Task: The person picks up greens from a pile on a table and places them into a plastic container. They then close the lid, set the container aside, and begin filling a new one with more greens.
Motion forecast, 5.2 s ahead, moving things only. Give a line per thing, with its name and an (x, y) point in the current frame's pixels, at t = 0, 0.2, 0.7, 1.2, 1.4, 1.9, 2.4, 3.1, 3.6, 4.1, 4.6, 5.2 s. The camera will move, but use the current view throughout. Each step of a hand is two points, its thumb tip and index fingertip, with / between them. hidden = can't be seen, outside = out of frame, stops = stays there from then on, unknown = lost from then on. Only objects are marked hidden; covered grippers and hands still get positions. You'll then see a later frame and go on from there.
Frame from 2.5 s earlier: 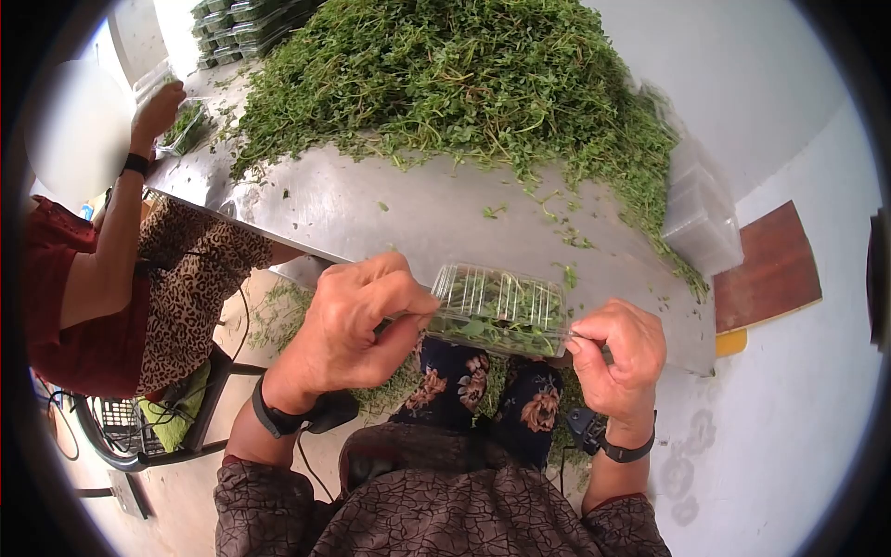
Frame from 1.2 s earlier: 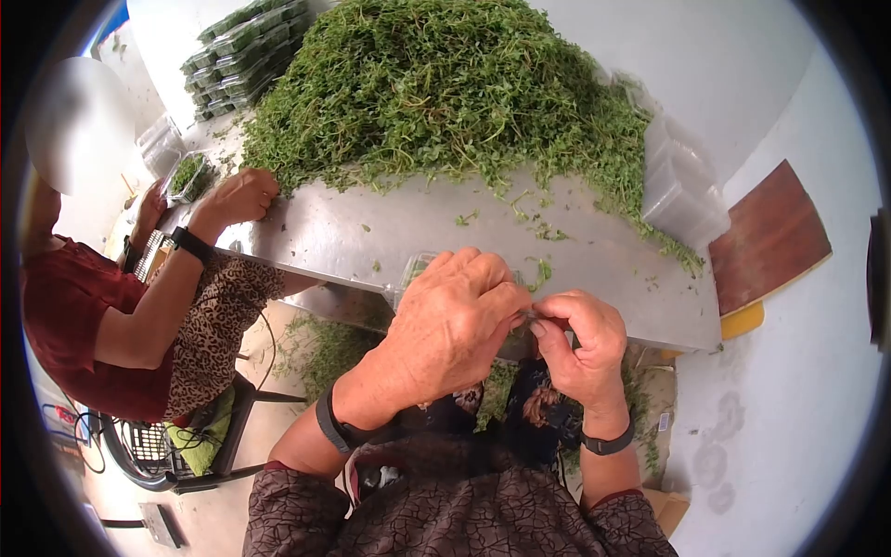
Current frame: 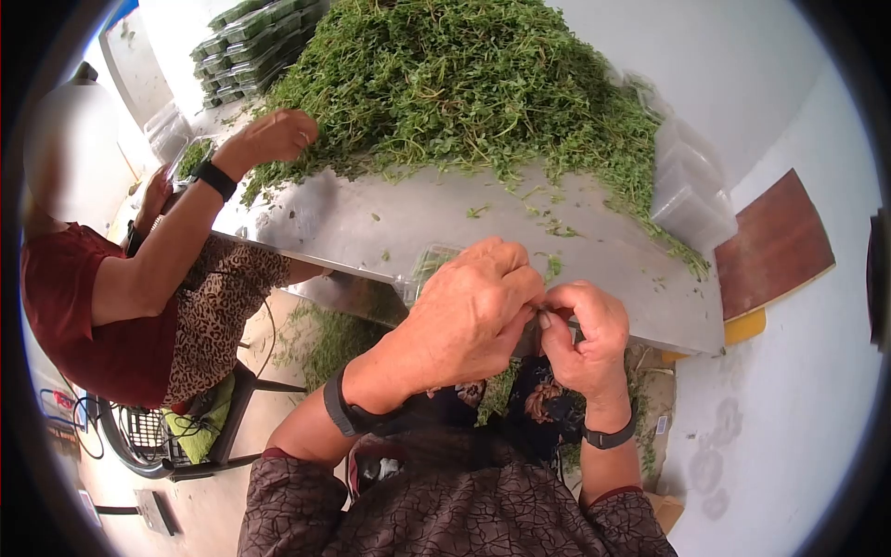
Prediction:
clear clamshell container packed with greens: (459, 288) (466, 290) (470, 286) (489, 284) (479, 276) (462, 247) (446, 223) (325, 174) stops
left hand: (515, 309)/(530, 299) (517, 312)/(533, 301) (516, 309)/(533, 302) (466, 294)/(467, 229) (447, 299)/(406, 217) (447, 283)/(392, 210) (452, 271)/(461, 228) (442, 230)/(440, 204) (442, 232)/(437, 218) (441, 235)/(437, 223) stops
right hand: (547, 314)/(554, 305) (545, 318)/(551, 306) (550, 312)/(555, 312) (553, 278)/(555, 280) (544, 255)/(547, 261) (552, 266)/(549, 265) (548, 273)/(546, 270) (546, 275)/(547, 269) (702, 208)/(704, 191) (700, 203)/(696, 198) (703, 204)/(693, 200) (703, 205)/(701, 205)

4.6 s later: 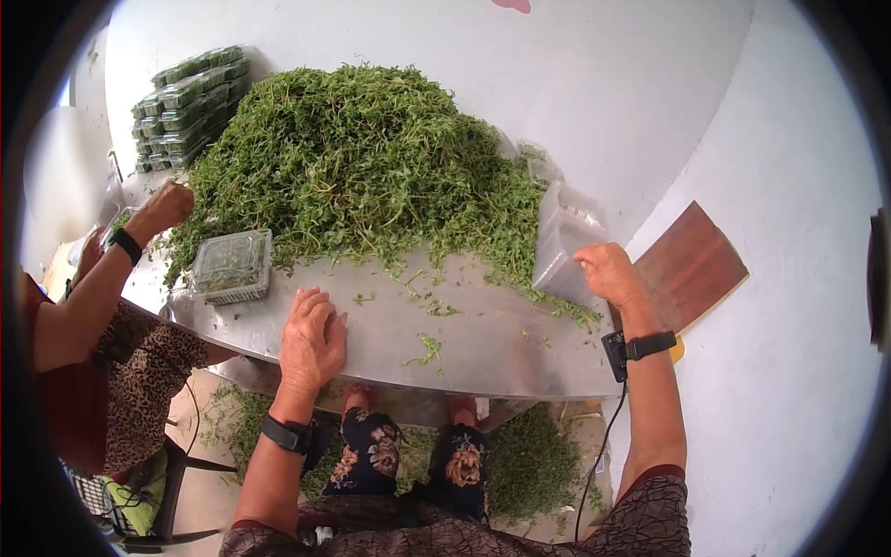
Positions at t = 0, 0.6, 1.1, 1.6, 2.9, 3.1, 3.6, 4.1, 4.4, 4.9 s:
right hand: (584, 262)/(574, 260) (585, 263)/(582, 264) (591, 259)/(587, 258) (579, 264)/(577, 262) (595, 219)/(605, 210) (593, 221)/(599, 219) (590, 241)/(588, 242) (596, 246)/(596, 242) (596, 242)/(601, 236) (608, 204)/(617, 201)

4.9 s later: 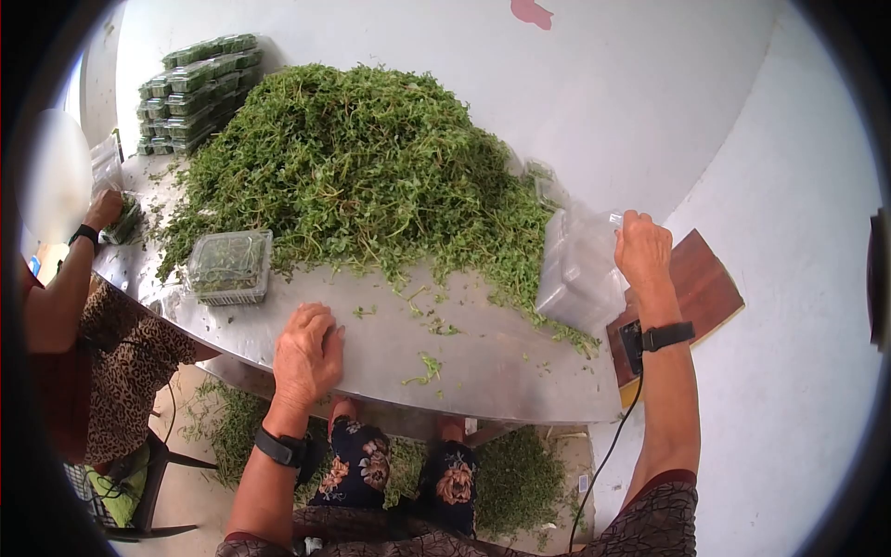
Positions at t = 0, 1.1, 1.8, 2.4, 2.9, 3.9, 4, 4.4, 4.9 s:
open clear clamshell container: (588, 240) (497, 267) (449, 325) (453, 318) (456, 319) (458, 296) (442, 307) (435, 309) (425, 311)
left hand: (334, 334)/(331, 324) (340, 333)/(332, 324) (343, 338)/(335, 331) (345, 332)/(336, 327) (343, 330)/(334, 319) (348, 338)/(339, 323) (349, 340)/(340, 324) (353, 343)/(344, 321) (340, 335)/(337, 317)
right hand: (618, 232)/(627, 230) (531, 344)/(537, 336) (457, 405)/(463, 386) (462, 396)/(469, 384) (463, 394)/(469, 385) (404, 378)/(407, 355) (381, 374)/(380, 342) (451, 383)/(449, 347) (434, 371)/(427, 359)

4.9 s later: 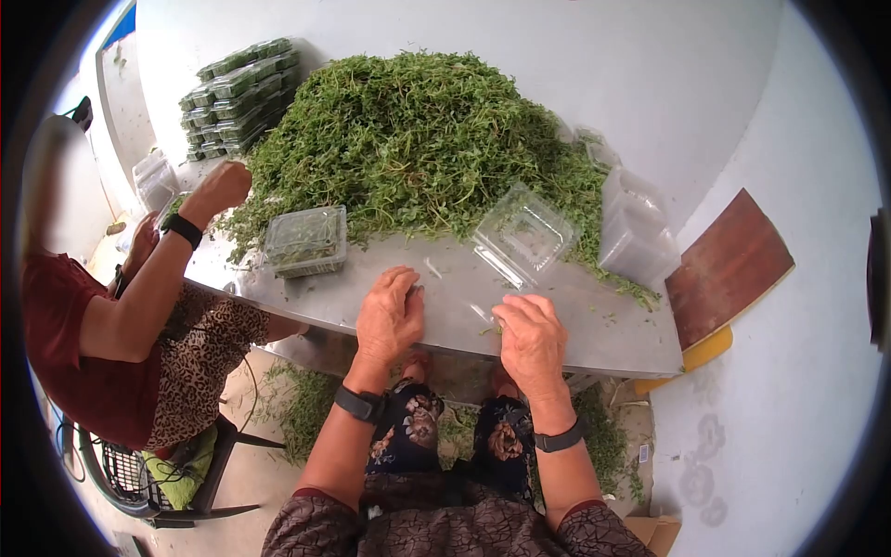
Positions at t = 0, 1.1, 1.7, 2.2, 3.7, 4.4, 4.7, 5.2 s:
open clear clamshell container: (497, 265) (458, 295) (402, 286) (436, 314) (400, 325) (396, 311) (409, 281) (412, 284)
left hand: (417, 293)/(414, 277) (465, 352)/(432, 301) (418, 335)/(431, 326) (439, 371)/(447, 376) (417, 361)/(421, 353) (413, 356)/(418, 351) (409, 331)/(418, 340) (399, 309)/(423, 329)
right hand: (508, 321)/(501, 309) (422, 384)/(420, 358) (468, 413)/(473, 395) (512, 438)/(552, 393) (478, 418)/(491, 414) (493, 393)/(505, 389) (502, 343)/(511, 343) (500, 316)/(510, 322)

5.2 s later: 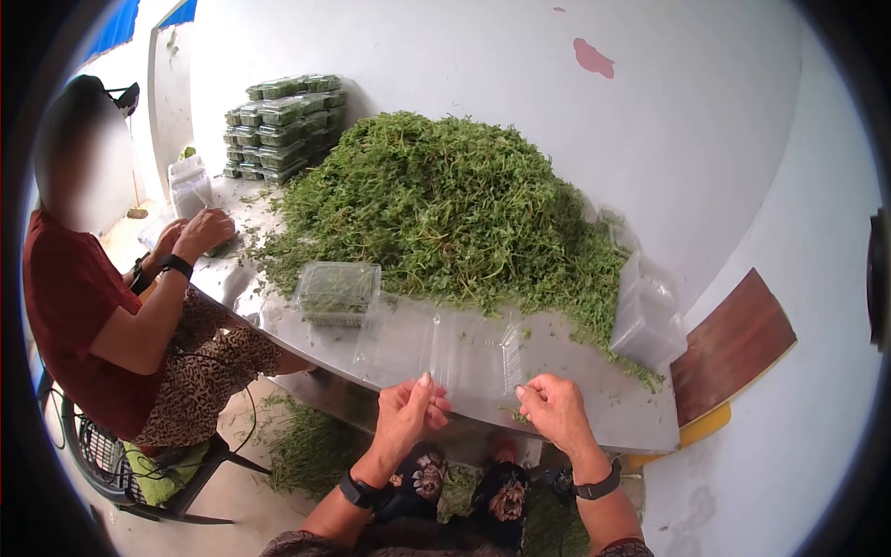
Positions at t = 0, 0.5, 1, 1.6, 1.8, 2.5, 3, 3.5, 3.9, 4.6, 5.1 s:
large clump of greens: hidden hidden (536, 203) (546, 229) (563, 272) (577, 320) (564, 313) stops
small bunch of green sprigs: hidden hidden hidden hidden hidden hidden (586, 343) (593, 335) (609, 337) (527, 347) (491, 360)
left hand: (425, 374)/(443, 394) (429, 390)/(430, 405) (444, 406)/(438, 375) (441, 404)/(440, 372) (436, 395)/(437, 368) (453, 410)/(465, 389) (456, 432)/(471, 414) (444, 406)/(454, 378) (455, 395)/(473, 372) (455, 399)/(474, 373) (455, 403)/(472, 376)
right hand: (517, 391)/(524, 396) (556, 299)/(579, 259) (520, 228)/(532, 180) (557, 237)/(548, 215) (586, 278)/(576, 257) (620, 341)/(612, 329) (598, 342)/(607, 319) (599, 340)/(600, 325) (622, 330)/(619, 324) (542, 345)/(545, 324) (571, 343)/(567, 337)

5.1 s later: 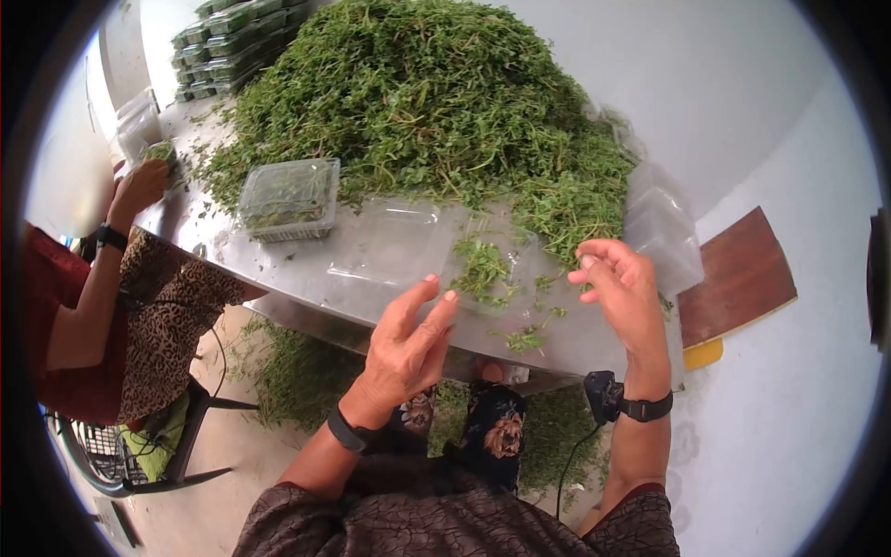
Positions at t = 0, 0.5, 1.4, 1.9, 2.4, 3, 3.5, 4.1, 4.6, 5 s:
small bunch of green sprigs: hidden (592, 248) (610, 224) (601, 238) (504, 259) (488, 272) stops
small bunch of green sprigs: hidden hidden hidden hidden hidden hidden (595, 243) (611, 218) (588, 231) (491, 258)
left hand: (436, 329)/(456, 297) (452, 362)/(470, 346) (437, 396)/(435, 391) (439, 388)/(434, 387) stops
right hand: (584, 258)/(577, 248) (595, 246)/(610, 239) (656, 221)/(654, 211) (648, 224)/(645, 217) (561, 236)/(559, 226) (606, 265)/(615, 249) (598, 253)/(610, 232) (638, 237)/(634, 234) (625, 236)/(618, 229) (557, 268)/(551, 259)

